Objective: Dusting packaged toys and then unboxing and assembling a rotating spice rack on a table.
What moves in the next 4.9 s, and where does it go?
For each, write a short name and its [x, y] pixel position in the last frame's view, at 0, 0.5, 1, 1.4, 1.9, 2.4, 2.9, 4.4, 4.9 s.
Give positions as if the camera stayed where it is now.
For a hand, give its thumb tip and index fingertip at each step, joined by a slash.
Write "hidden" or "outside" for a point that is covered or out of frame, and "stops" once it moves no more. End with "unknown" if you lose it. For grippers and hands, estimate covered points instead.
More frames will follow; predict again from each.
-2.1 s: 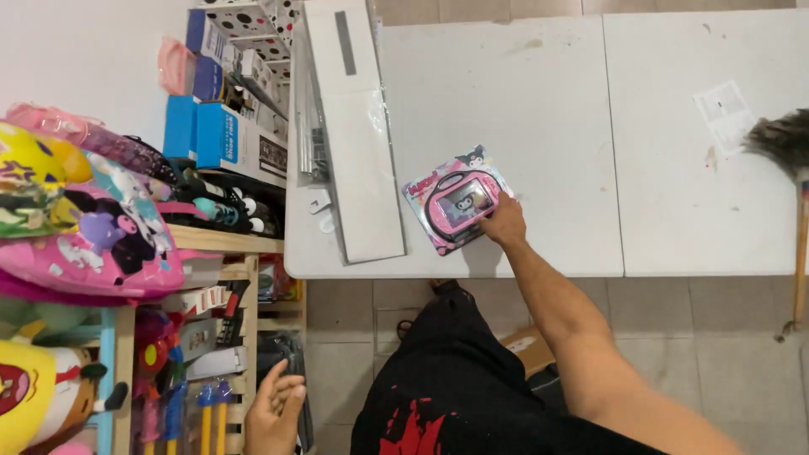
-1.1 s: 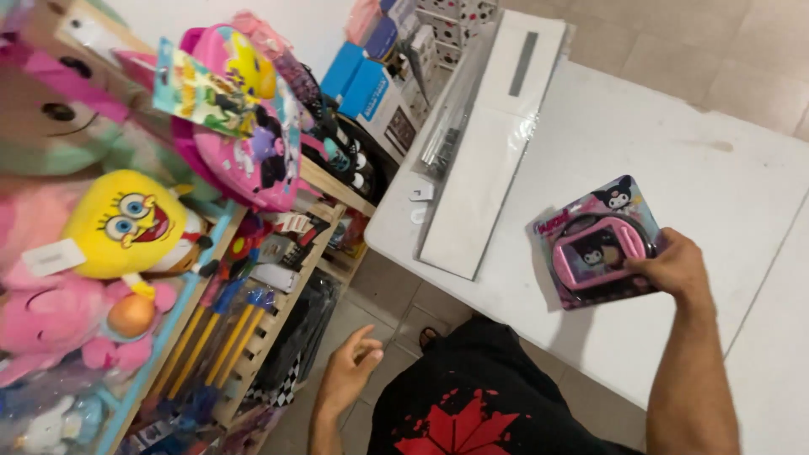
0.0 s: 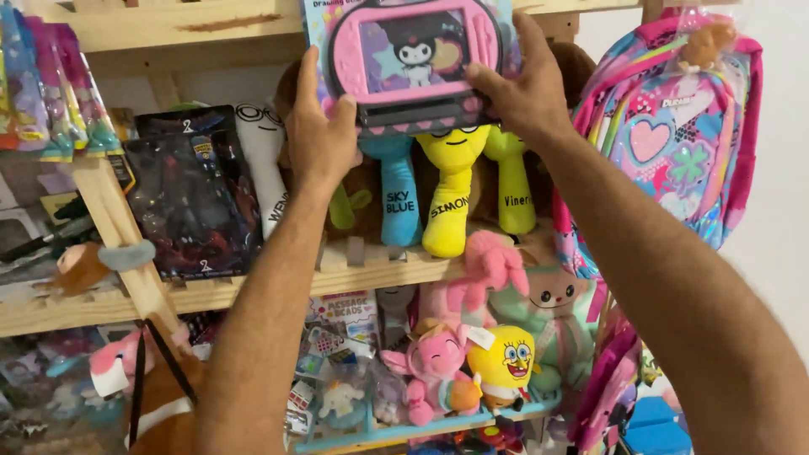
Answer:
pink Kuromi drawing board package: [411, 44] [396, 16] [400, 32] [404, 39] hidden hidden hidden hidden hidden
left hand: [348, 104]/[312, 52] [346, 46]/[336, 41] [351, 67]/[321, 39] [325, 83]/[284, 47] outside outside outside outside outside
right hand: [469, 69]/[506, 20] [455, 24]/[476, 27] [457, 50]/[478, 29] [492, 84]/[522, 67] outside outside outside unknown

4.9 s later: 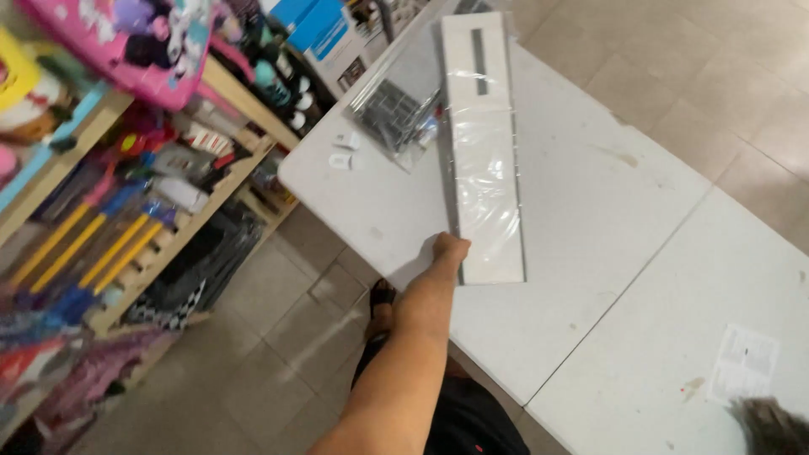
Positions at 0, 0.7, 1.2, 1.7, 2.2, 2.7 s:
long white plastic-wrapped package: [484, 149] [501, 170] [496, 176] [486, 171] [474, 167] [379, 271]
left hand: [465, 246]/[455, 244] [416, 287]/[429, 277] [308, 423]/[312, 412] [270, 417]/[272, 397] [305, 401]/[307, 383] [307, 365]/[293, 352]

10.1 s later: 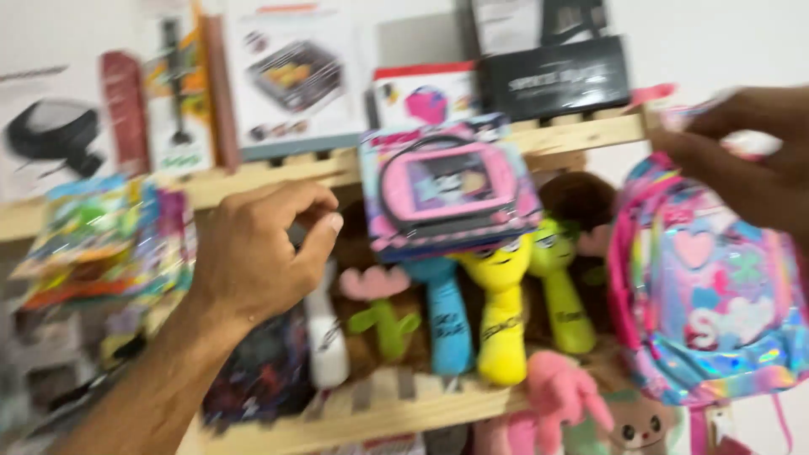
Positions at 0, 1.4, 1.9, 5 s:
black and white spice rack box: [537, 23] outside outside hidden
left hand: [331, 219]/[333, 210] [502, 69]/[457, 19] [504, 35]/outside unknown
right hand: [654, 135]/[678, 147] [567, 35]/[590, 24] [591, 12]/outside unknown

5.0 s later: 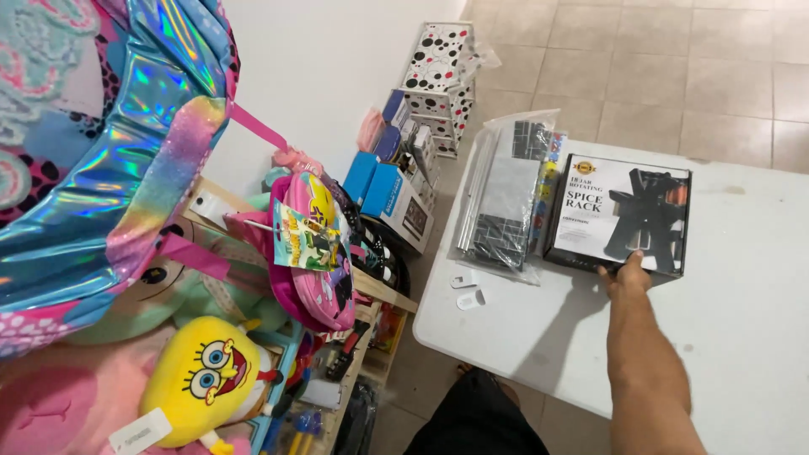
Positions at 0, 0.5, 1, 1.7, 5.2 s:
black and white spice rack box: [622, 212] [649, 181] stops
right hand: [642, 253]/[633, 271] [515, 208]/[516, 208] outside/[22, 80] unknown

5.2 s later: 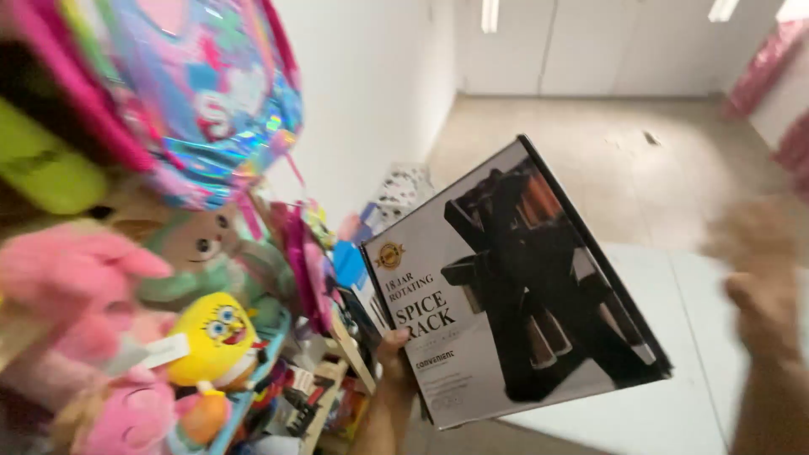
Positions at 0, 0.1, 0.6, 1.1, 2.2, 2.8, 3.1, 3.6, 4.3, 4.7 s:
black and white spice rack box: [512, 291] [534, 329] [605, 393] [595, 356] [594, 364] [613, 322] [614, 317] [599, 340] [598, 352] [602, 358]
left hand: [414, 324]/[433, 289] [446, 347]/[454, 311] [551, 370]/[548, 357] [559, 351]/[541, 334] [551, 417]/[538, 400] [557, 345]/[543, 336] [558, 342]/[542, 333] [563, 386]/[551, 383] [576, 382]/[543, 368] [576, 394]/[547, 374]

